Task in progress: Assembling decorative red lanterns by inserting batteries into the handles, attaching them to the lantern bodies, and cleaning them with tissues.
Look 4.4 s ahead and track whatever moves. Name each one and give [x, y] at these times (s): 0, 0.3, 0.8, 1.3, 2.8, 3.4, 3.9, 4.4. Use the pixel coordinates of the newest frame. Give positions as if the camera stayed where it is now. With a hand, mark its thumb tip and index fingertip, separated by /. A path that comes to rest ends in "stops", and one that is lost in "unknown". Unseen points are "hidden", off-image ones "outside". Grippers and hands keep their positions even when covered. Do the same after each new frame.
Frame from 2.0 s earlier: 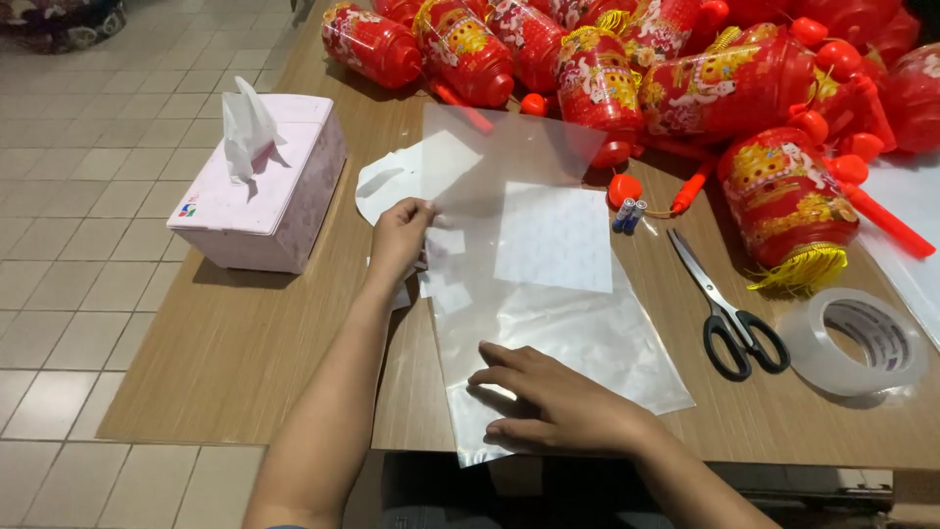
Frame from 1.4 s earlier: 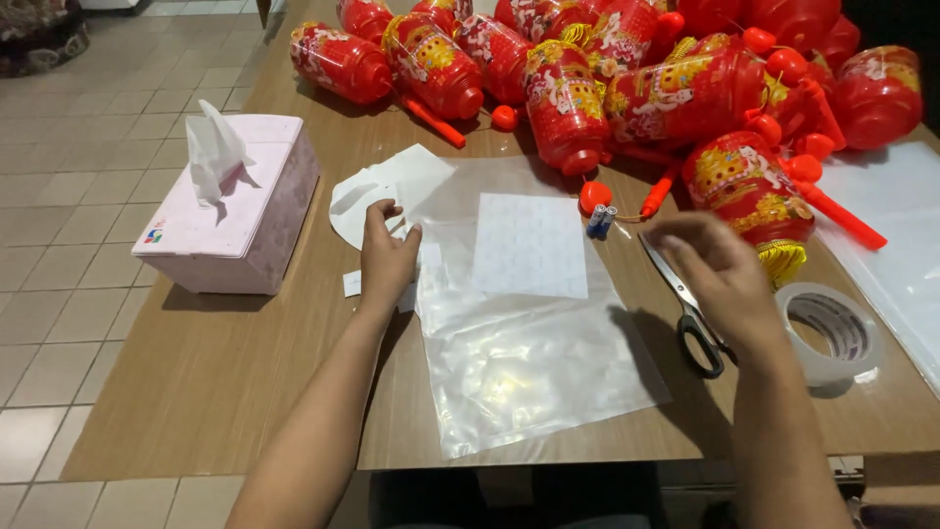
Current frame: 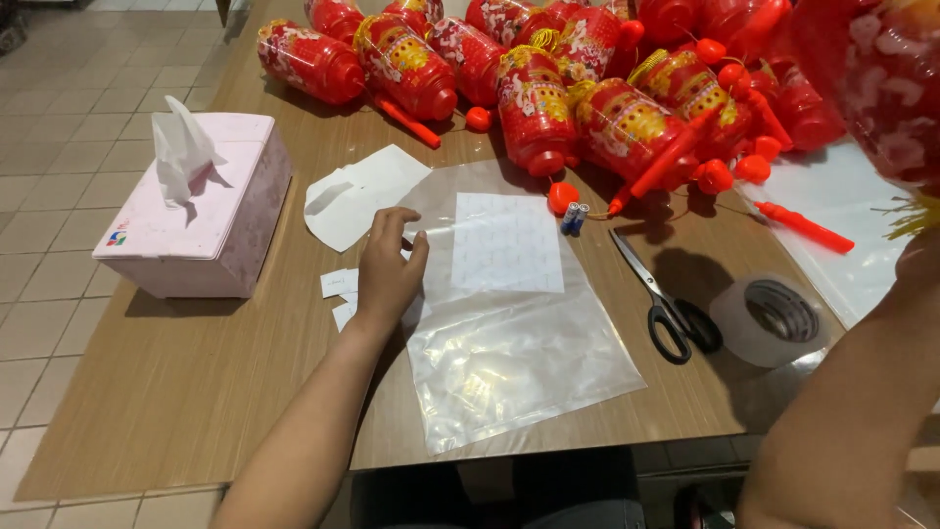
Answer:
red lantern with gold print and yellow tassel: [881, 81] [785, 70] [623, 108] [482, 184] [515, 197] stops
red plastic lantern handle: [668, 156] [580, 164] [380, 198] [389, 220] [482, 276] stops
left hand: [419, 237]/[419, 222] [421, 222]/[423, 212] [397, 206]/[390, 214] [396, 218]/[378, 206] [493, 293]/[474, 305] [509, 293]/[491, 305] [507, 295]/[488, 307] [496, 299]/[473, 305]
right hand: [929, 76]/[930, 62] [909, 97]/[890, 68] [701, 148]/[704, 79] [484, 222]/[538, 162] [485, 230]/[504, 265] stops

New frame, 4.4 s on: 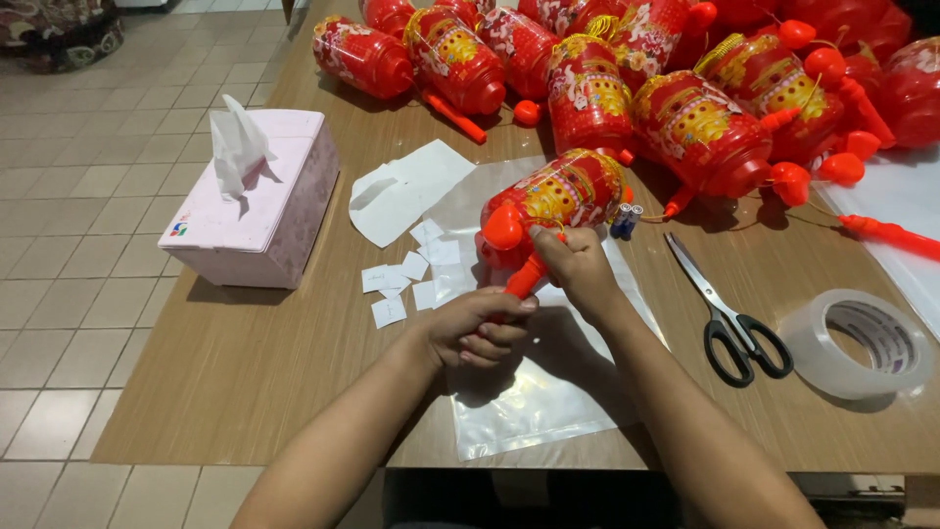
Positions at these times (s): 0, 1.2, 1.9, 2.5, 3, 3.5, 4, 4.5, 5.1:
red lantern with gold print and yellow tassel: [558, 195] [558, 195] [558, 195] [537, 197] stops
red plastic lantern handle: [523, 281] [519, 294] [512, 287] [517, 293] [496, 268] [505, 275] [522, 293] [541, 292] [539, 284]
blue and white batteries: [624, 222] [624, 222] [624, 222] [624, 222] [624, 222] [629, 218] [649, 201] [582, 255] [599, 225]
left hand: [533, 305]/[509, 309] [553, 312]/[529, 324] [526, 305]/[520, 282] [533, 300]/[540, 268] [507, 288]/[515, 240] [536, 285]/[532, 283] [526, 290]/[537, 276] [542, 298]/[548, 283] [545, 293]/[546, 274]
right hand: [530, 231]/[544, 275] [526, 242]/[539, 278] [550, 219]/[558, 259] [493, 310]/[506, 282] [525, 281]/[533, 262] [604, 227]/[619, 205] [646, 191]/[646, 185] [581, 250]/[564, 240] [596, 232]/[590, 203]

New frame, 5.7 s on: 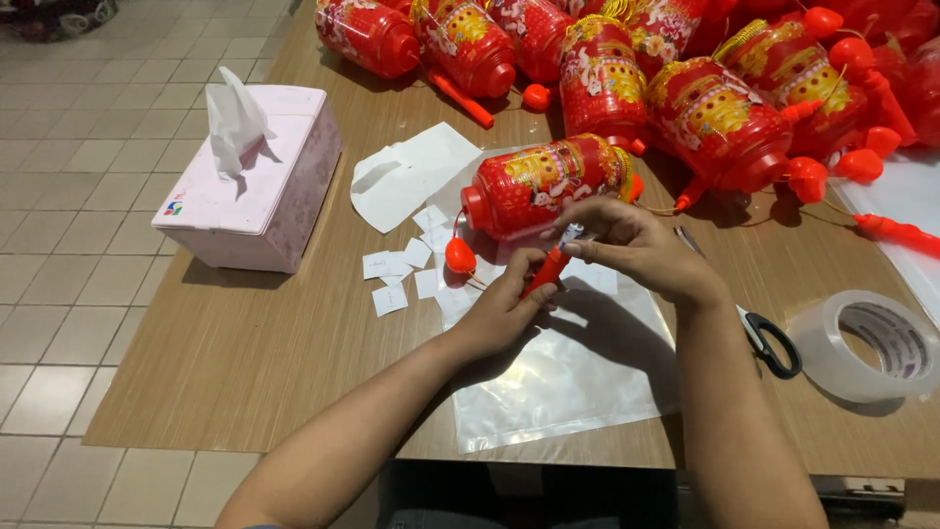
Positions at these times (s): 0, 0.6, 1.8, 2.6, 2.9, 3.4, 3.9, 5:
red lantern with gold print and yellow tassel: [546, 184] [546, 184] [610, 232] [590, 217] stops
red plastic lantern handle: [545, 273] [533, 268] [499, 238] [530, 242] [529, 246] [528, 260] [530, 264] [524, 250]
blue and white batteries: [570, 238] hidden [510, 204] hidden hidden hidden hidden hidden
left hand: [553, 286]/[552, 266] [542, 275]/[543, 251] [513, 244]/[501, 220] [522, 252]/[529, 224] [525, 261]/[530, 230] [525, 272]/[536, 251] [525, 270]/[542, 255] [525, 265]/[531, 226]
right hand: [565, 248]/[553, 220] [554, 239]/[535, 232] [672, 172]/[674, 163] [573, 255]/[566, 225] [573, 260]/[566, 234] [570, 269]/[561, 241] [570, 272]/[565, 246] [553, 263]/[544, 237]

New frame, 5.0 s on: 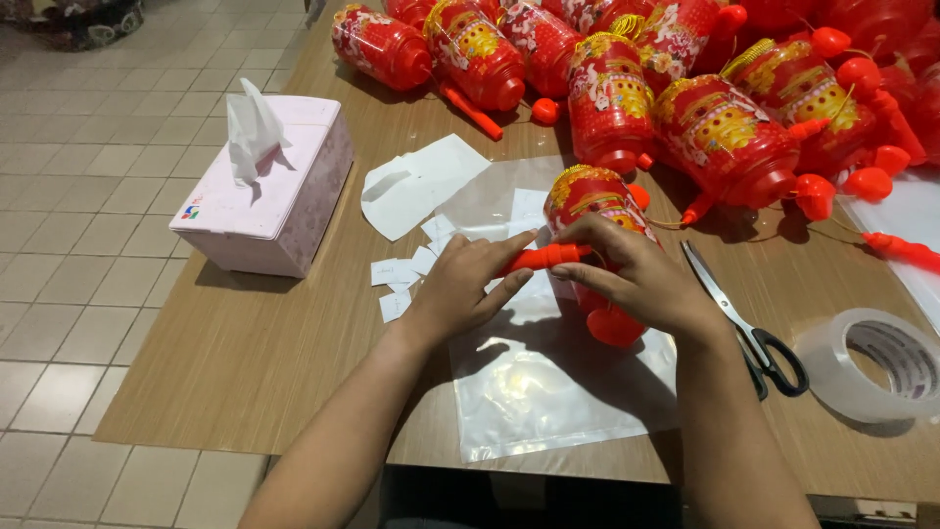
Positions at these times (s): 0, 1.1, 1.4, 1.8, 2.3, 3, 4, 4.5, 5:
left hand: [531, 274]/[538, 236] [523, 270]/[535, 278] [535, 285]/[530, 252] [526, 275]/[528, 291] [538, 285]/[524, 258] [544, 282]/[520, 259] [541, 278]/[530, 269] [536, 268]/[539, 291] [547, 275]/[530, 260]
right hand: [558, 274]/[550, 247] [562, 279]/[555, 261] [567, 279]/[560, 260] [562, 285]/[557, 268] [570, 273]/[563, 258] [572, 261]/[562, 256] [577, 264]/[566, 254] [574, 268]/[562, 254] [574, 253]/[562, 239]

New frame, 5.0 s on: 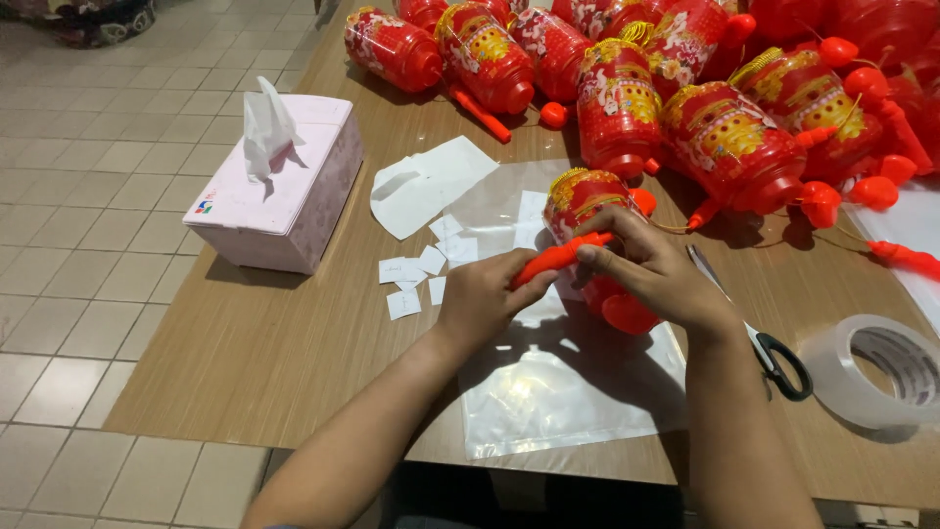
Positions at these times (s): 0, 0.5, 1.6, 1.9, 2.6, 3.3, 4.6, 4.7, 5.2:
red lantern with gold print and yellow tassel: [598, 225] [598, 225] [537, 212] [478, 223] [545, 179] [485, 146] stops
red plastic lantern handle: [543, 262] [554, 265] [546, 319] [551, 328] [540, 277] [542, 233] [510, 299] [506, 299] [497, 286]
left hand: [555, 277]/[538, 262] [549, 277]/[545, 291] [537, 319]/[525, 334] [536, 328]/[535, 339] [542, 289]/[535, 295] [549, 291]/[532, 258] [429, 198]/[485, 207] stops
right hand: [584, 255]/[571, 241] [587, 258]/[574, 241] [557, 289]/[577, 279] [528, 298]/[558, 272] [573, 209]/[577, 230] [533, 240]/[530, 241] [497, 289]/[474, 293] [496, 290]/[475, 286] [496, 285]/[476, 283]

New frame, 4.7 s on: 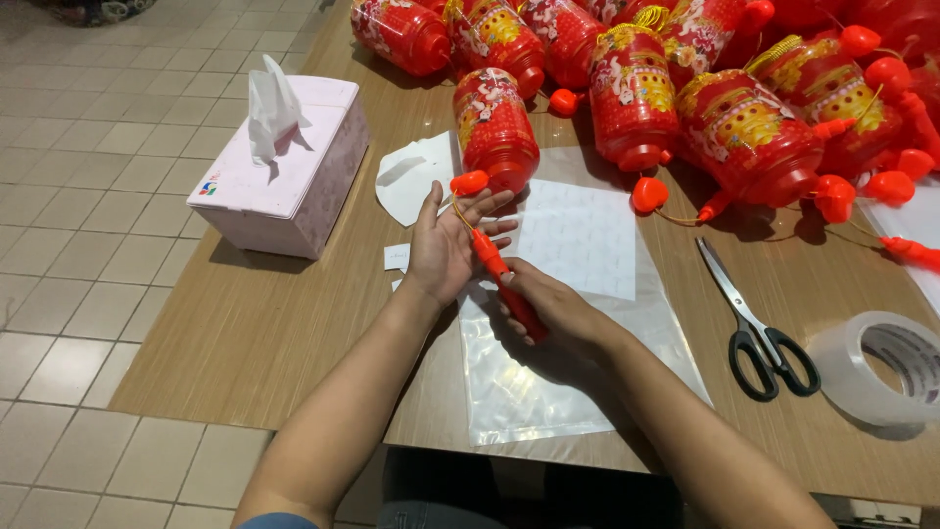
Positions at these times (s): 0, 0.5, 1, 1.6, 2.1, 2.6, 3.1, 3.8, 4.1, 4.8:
red plastic lantern handle: [510, 287] [501, 273] [502, 271] [528, 276] stops
right hand: [500, 276]/[479, 273] [500, 272]/[480, 270] [503, 270]/[484, 269] [513, 248]/[503, 273] [511, 250]/[506, 286] [511, 257]/[511, 287] [517, 256]/[516, 282] [516, 261]/[517, 284] stops

